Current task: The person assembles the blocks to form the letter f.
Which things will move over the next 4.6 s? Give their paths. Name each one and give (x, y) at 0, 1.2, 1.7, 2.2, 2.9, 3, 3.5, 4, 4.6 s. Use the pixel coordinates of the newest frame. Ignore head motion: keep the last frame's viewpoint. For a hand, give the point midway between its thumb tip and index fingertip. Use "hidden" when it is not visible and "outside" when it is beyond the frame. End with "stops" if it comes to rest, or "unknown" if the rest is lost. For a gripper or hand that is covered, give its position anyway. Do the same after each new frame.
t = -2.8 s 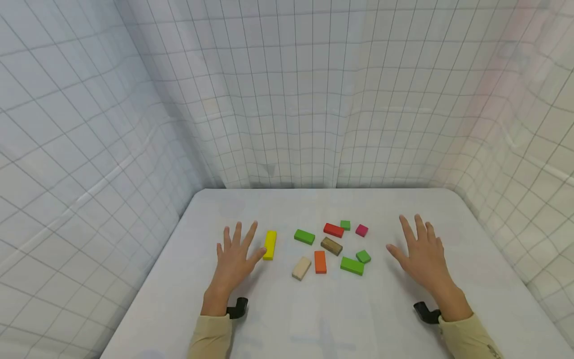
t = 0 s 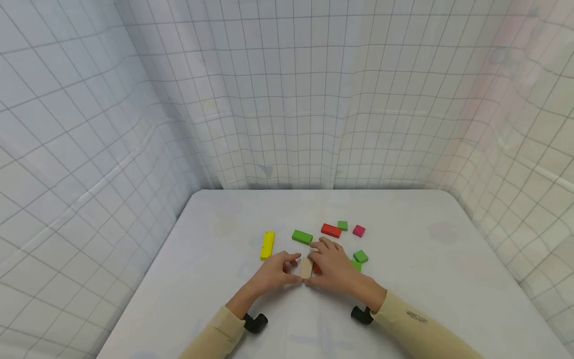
pale wooden block: (306, 268) (306, 285) stops
left hand: (292, 267) (295, 287) (295, 287) (284, 262) (263, 241) (261, 241) (260, 244) (260, 245) (266, 245)
right hand: (297, 271) (299, 287) stops

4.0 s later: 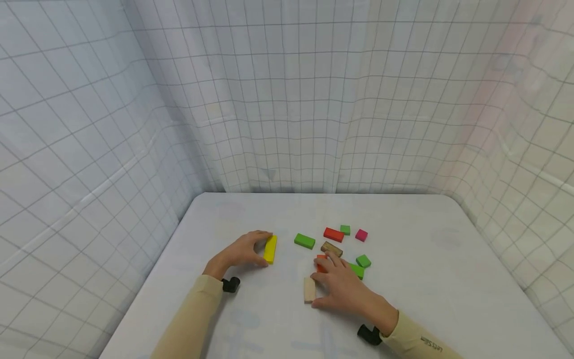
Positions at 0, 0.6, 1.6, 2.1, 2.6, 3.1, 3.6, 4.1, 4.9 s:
long yellow block: (271, 249) (276, 249) (293, 257) (300, 262) (306, 263) stops
left hand: (262, 249) (268, 248) (285, 255) (292, 262) (298, 264) (298, 263) (299, 263) (297, 257) (293, 233)

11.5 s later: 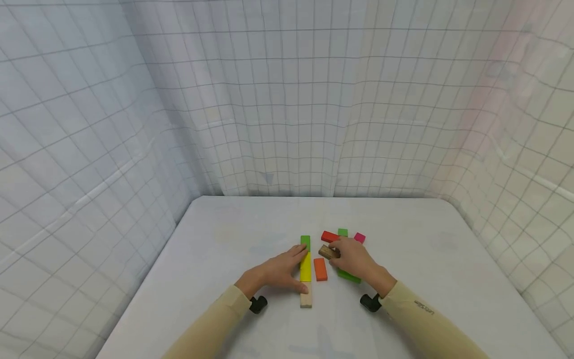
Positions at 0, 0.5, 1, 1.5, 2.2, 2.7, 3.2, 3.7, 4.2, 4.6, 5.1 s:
brown wooden block: (328, 252) (330, 252) (329, 249) (327, 245) (321, 242) stops
right hand: (319, 256) (321, 255) (321, 249) (319, 245) (313, 241) stops

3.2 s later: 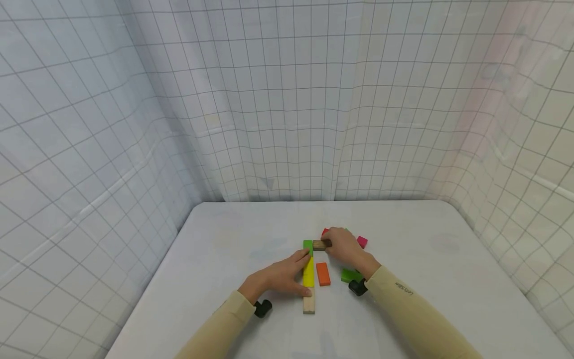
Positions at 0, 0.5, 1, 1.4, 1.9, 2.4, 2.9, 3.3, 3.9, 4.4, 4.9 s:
orange block: (323, 274) (323, 274) (323, 274) (323, 274) (324, 274) (324, 274) (324, 268) (317, 257) (297, 240) (291, 239) (292, 243)

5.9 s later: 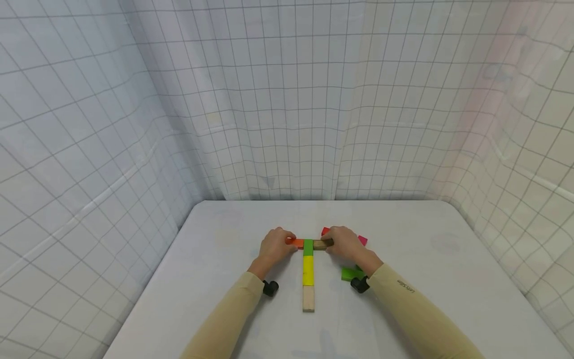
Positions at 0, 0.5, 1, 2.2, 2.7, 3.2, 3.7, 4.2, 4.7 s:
green rectangular block: (352, 274) (352, 274) (352, 274) (352, 274) (350, 275) (350, 276) (349, 275) (344, 268) (339, 254)
left hand: (287, 244) (288, 244) (290, 241) (301, 264) stops
right hand: (314, 246) (314, 246) (319, 242) (335, 270) (336, 275) (335, 276) (333, 274) (330, 263) (325, 250)

